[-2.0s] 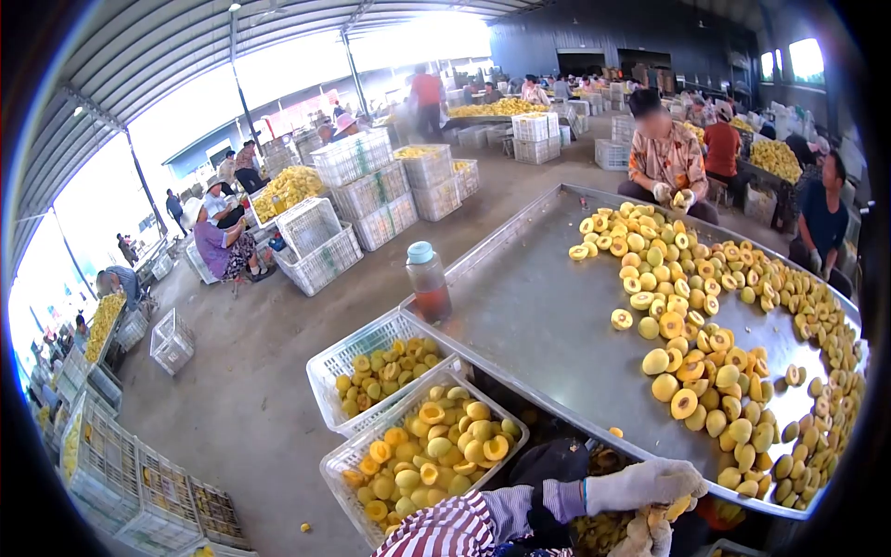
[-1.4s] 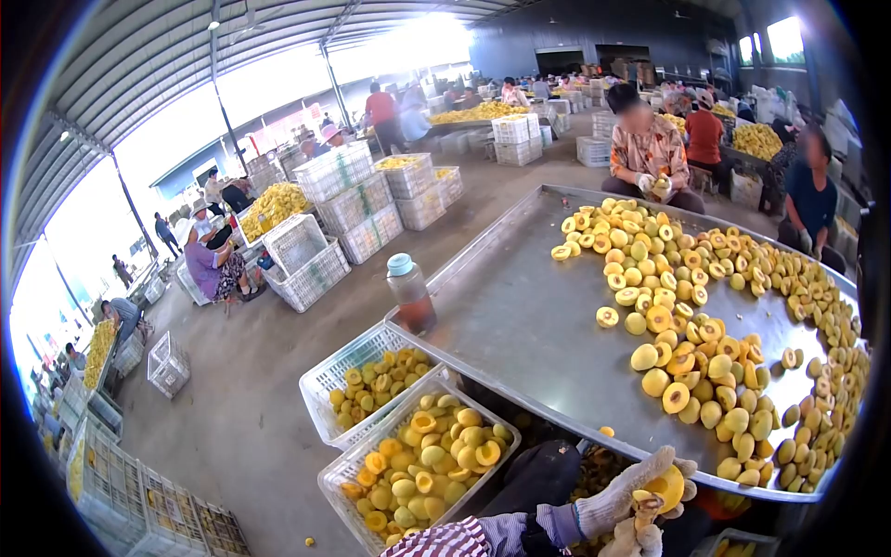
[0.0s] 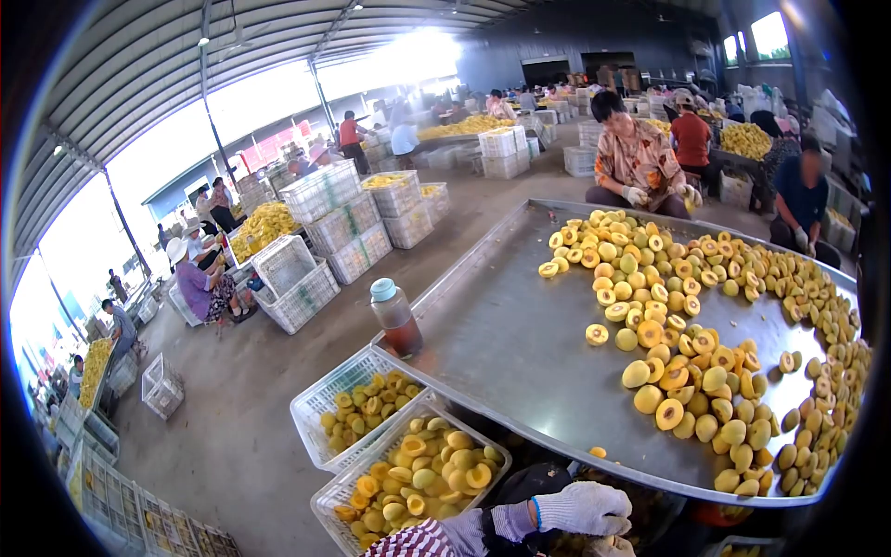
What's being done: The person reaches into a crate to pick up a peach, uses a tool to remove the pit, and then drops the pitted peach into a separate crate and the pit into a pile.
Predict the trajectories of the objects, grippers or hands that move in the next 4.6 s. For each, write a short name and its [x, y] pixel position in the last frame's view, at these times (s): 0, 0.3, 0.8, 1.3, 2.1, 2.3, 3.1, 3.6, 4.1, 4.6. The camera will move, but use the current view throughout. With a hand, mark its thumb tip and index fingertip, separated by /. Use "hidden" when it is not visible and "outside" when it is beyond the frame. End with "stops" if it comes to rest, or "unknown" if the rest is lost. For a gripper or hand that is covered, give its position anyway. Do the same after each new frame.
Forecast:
wooden-handled pitting tool: hidden [628, 529] [662, 532] [704, 515] [716, 524] [717, 526] [725, 524] [724, 522] [717, 523] [689, 537]
orange-yellow peach half: hidden hidden hidden hidden hidden hidden hidden [674, 463] [675, 457] [627, 502]
pale yellow peach half: hidden hidden hidden hidden hidden [632, 467] [587, 415] stops
orange peach wedge: hidden hidden hidden hidden [768, 482] [768, 482] [739, 482] [721, 482] stops
yellow peach half: hidden hidden hidden hidden [713, 477] [668, 481] [627, 448] stops
left hand: [622, 522]/[619, 517] [615, 457]/[610, 446] [602, 463]/[593, 460] [604, 465]/[600, 462] [751, 460]/[756, 444] [709, 467]/[710, 458] [732, 488]/[735, 476] [669, 475]/[678, 453] [676, 470]/[675, 440] [648, 497]/[644, 482]
right hand: [596, 538]/[591, 554] [614, 537]/[612, 548] [650, 530]/[650, 542] [689, 520]/[687, 529] [706, 529]/[699, 537] [708, 530]/[701, 539] [715, 526]/[706, 543] [716, 525]/[705, 544] [707, 527]/[699, 540] [676, 537]/[667, 540]

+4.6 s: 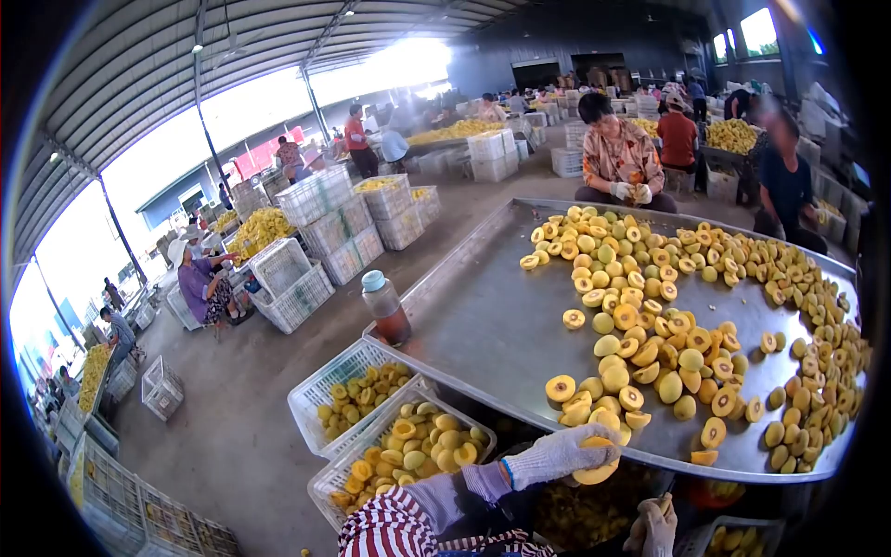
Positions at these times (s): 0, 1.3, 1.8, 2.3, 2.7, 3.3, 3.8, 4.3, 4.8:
wooden-handled pitting tool: [665, 501] [636, 473] [604, 484] [587, 489] [596, 487] [597, 490] [593, 490] [596, 494] [607, 504]
orange-yellow peach half: [596, 461] [602, 466] [588, 449] [598, 461] [616, 456] [620, 462] [615, 463] [620, 466] [631, 482]
left hand: [614, 454]/[613, 443] [610, 469]/[609, 448] [575, 418]/[604, 428] [589, 439]/[605, 430] [608, 442]/[618, 432] [612, 455]/[622, 439] [613, 430]/[627, 440] [612, 456]/[622, 443] [634, 484]/[649, 467]
right hand: [651, 501]/[644, 505] [619, 469]/[623, 470] [583, 488]/[591, 487] [573, 491]/[584, 493] [575, 492]/[575, 490] [579, 493]/[579, 490] [576, 496]/[579, 493] [579, 496]/[579, 495] [595, 510]/[584, 526]

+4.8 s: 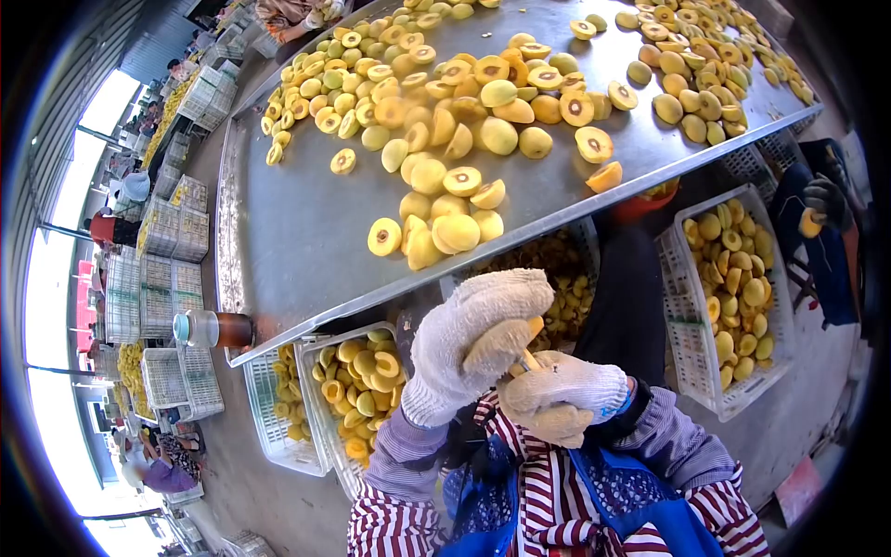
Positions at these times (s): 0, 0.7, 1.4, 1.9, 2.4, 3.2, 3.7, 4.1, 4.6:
wooden-handled pitting tool: [525, 362] [523, 362] [501, 378] [487, 365] [477, 342] hidden hidden hidden hidden
orange-yellow peach half: [523, 331] [532, 336] [440, 348] hidden hidden hidden hidden hidden hidden
pale yellow peach half: [384, 237] [384, 237] [384, 237] [384, 237] [383, 245] [513, 320] [544, 297] [526, 334] [468, 318]
left hand: [532, 330]/[534, 288] [539, 335]/[546, 296] [390, 313]/[442, 298] [383, 290]/[374, 277] [381, 247]/[365, 243] [517, 341]/[485, 297] [552, 314]/[522, 278] [531, 351]/[495, 303] [465, 332]/[446, 296]
right hand: [515, 386]/[522, 411] [522, 374]/[534, 404] [518, 396]/[518, 412] [480, 397]/[492, 404] [478, 372]/[486, 381] [472, 368]/[481, 375] [479, 361]/[487, 368] [495, 351]/[502, 355] [490, 323]/[493, 319]

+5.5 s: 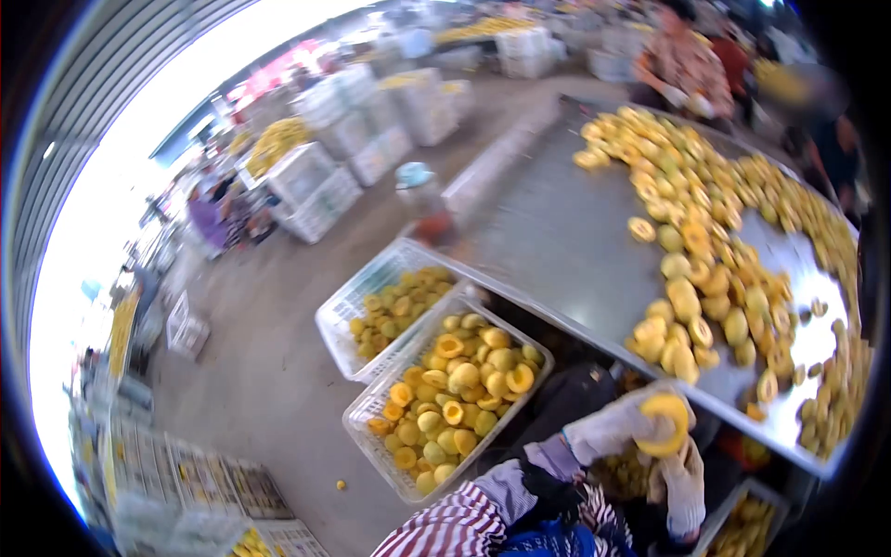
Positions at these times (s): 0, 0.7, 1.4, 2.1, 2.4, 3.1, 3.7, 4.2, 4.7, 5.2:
wooden-handled pitting tool: hidden [668, 443] [667, 449] [693, 446] [670, 452] [671, 454] [671, 454] [684, 458] stops
pale yellow peach half: [661, 423] [679, 412] [712, 420] [693, 422] [691, 415] [718, 426] [722, 429] [731, 429] [714, 437] [718, 433]
left hand: [669, 430]/[685, 411] [663, 383]/[675, 379] [693, 411]/[699, 390] [694, 423]/[690, 388] [690, 404]/[688, 385] [702, 417]/[705, 398] [701, 422]/[710, 399] [723, 439]/[721, 397] [728, 421]/[715, 416] [723, 407]/[720, 410]
right hand: [664, 450]/[661, 444] [655, 454]/[667, 452] [648, 460]/[658, 446] [676, 452]/[674, 445] [657, 461]/[663, 461] [658, 464]/[666, 444] [656, 467]/[666, 456] [669, 466]/[663, 458] [660, 469]/[654, 464] [666, 466]/[659, 467]

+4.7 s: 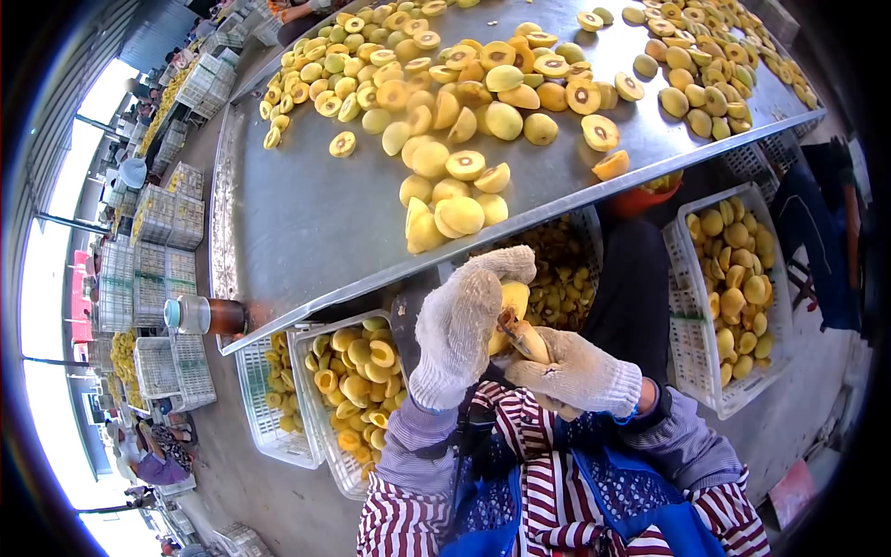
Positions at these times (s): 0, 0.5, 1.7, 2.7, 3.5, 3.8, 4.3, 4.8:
wooden-handled pitting tool: [522, 336] [528, 332] [531, 340] [552, 334] [553, 330] [545, 332] [546, 337] [572, 346]
pale yellow peach half: [507, 313] [504, 306] [512, 325] [548, 305] [515, 301] [524, 312] [533, 313] [547, 310]
left hand: [504, 281]/[516, 258] [479, 271]/[511, 251] [471, 304]/[505, 268] [544, 287]/[544, 253] [487, 294]/[496, 257] [476, 289]/[499, 257] [504, 327]/[512, 270] [581, 320]/[567, 269]
right hand: [506, 370]/[505, 359] [507, 363]/[516, 353] [520, 366]/[544, 347] [532, 368]/[531, 364] [536, 356]/[547, 330] [529, 361]/[548, 337] [531, 364]/[544, 347] [555, 373]/[567, 391]

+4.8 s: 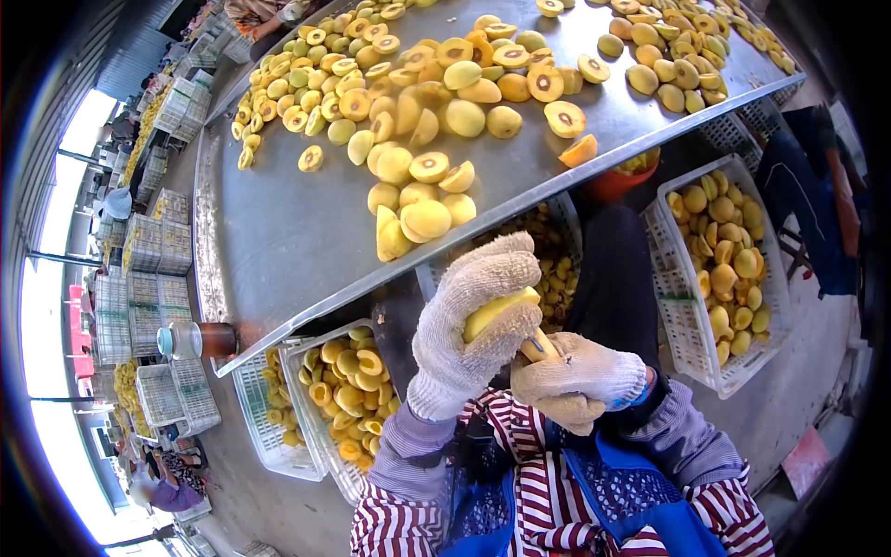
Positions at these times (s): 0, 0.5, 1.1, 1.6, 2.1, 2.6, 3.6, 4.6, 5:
pale yellow peach half: [503, 313] [517, 300] [522, 293] [524, 307] [519, 304] [515, 304] [366, 354] [420, 366] [466, 355]
left hand: [540, 321]/[521, 269] [546, 276]/[539, 261] [557, 300]/[556, 259] [542, 316]/[546, 265] [541, 308]/[539, 262] [531, 306]/[524, 255] [312, 346]/[353, 310] [428, 392]/[415, 341] [478, 364]/[463, 331]
right hand: [519, 377]/[536, 393] [518, 365]/[525, 382] [538, 360]/[533, 381] [552, 366]/[541, 392] [531, 375]/[524, 394] [529, 382]/[525, 399] [518, 384]/[530, 386] [442, 391]/[455, 395] [496, 366]/[490, 347]

